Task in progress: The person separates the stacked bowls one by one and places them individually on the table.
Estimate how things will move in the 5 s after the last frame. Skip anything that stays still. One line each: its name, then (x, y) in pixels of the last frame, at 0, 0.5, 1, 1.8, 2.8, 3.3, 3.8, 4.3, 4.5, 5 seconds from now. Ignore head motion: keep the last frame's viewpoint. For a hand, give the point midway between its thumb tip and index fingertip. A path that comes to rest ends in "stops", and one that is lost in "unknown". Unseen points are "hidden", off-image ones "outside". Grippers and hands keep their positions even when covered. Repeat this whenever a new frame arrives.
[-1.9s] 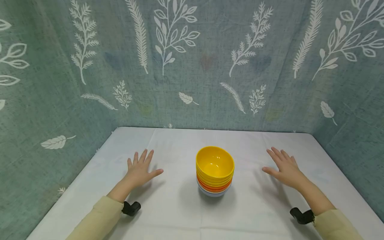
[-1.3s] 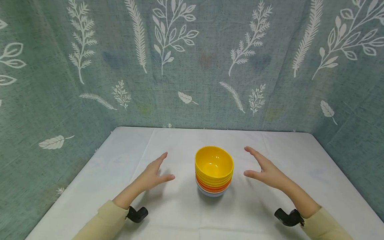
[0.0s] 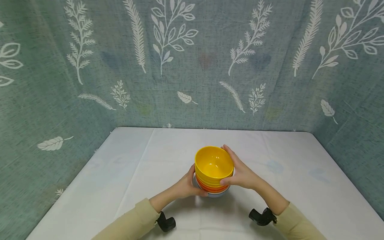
yellow plastic bowl: (214, 163) (214, 164) (215, 163) (215, 163) (215, 162) (215, 161) (226, 147) (250, 134) (263, 131) (284, 127)
right hand: (213, 161) (213, 161) (216, 159) (216, 160) (214, 161) (214, 159) (226, 145) (251, 133) (264, 131) (284, 127)

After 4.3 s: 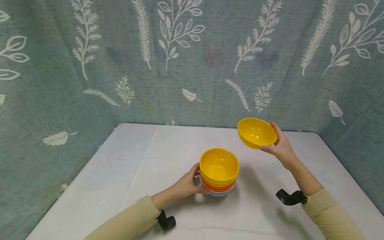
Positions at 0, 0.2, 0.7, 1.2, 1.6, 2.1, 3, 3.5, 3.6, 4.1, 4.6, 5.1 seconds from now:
yellow plastic bowl: (257, 133) (270, 131) (291, 127) (299, 133) (299, 137) (299, 142) stops
right hand: (258, 132) (271, 130) (291, 127) (297, 131) (298, 137) (298, 142) (273, 134) (222, 161) stops

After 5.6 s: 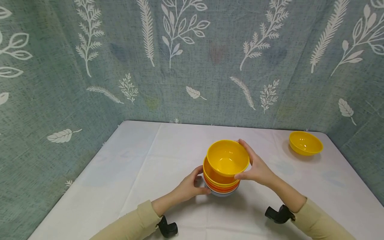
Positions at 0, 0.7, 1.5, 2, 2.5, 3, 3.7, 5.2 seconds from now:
yellow plastic bowl: (228, 158) (241, 140) (253, 134) (251, 140) (248, 141) stops
right hand: (228, 155) (241, 139) (252, 132) (249, 138) (248, 140) (247, 139) (247, 134) (223, 174)

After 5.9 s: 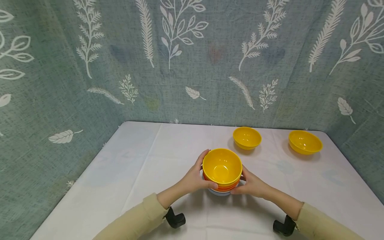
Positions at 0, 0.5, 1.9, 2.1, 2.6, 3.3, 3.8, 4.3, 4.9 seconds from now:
yellow plastic bowl: (222, 167) (223, 166) (222, 167) (222, 167) (211, 143) (189, 129) (186, 133) stops
left hand: (207, 164) (208, 163) (208, 163) (208, 163) (197, 142) (178, 127) (176, 131) (173, 134) (198, 154)

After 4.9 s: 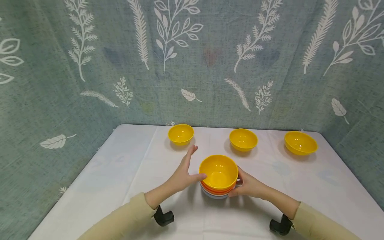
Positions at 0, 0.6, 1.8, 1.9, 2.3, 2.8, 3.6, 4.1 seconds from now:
yellow plastic bowl: (218, 172) (218, 172) (218, 171) (218, 169) (203, 150) (166, 118) (136, 127) (138, 136)
left hand: (194, 157) (205, 170) (204, 166) (203, 165) (189, 148) (153, 118) (125, 126) (127, 135)

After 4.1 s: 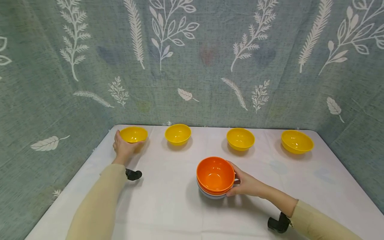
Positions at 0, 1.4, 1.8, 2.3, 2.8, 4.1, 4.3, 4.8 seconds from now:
left hand: (123, 135) (137, 129) (162, 148) (182, 165) (191, 177) (200, 178) stops

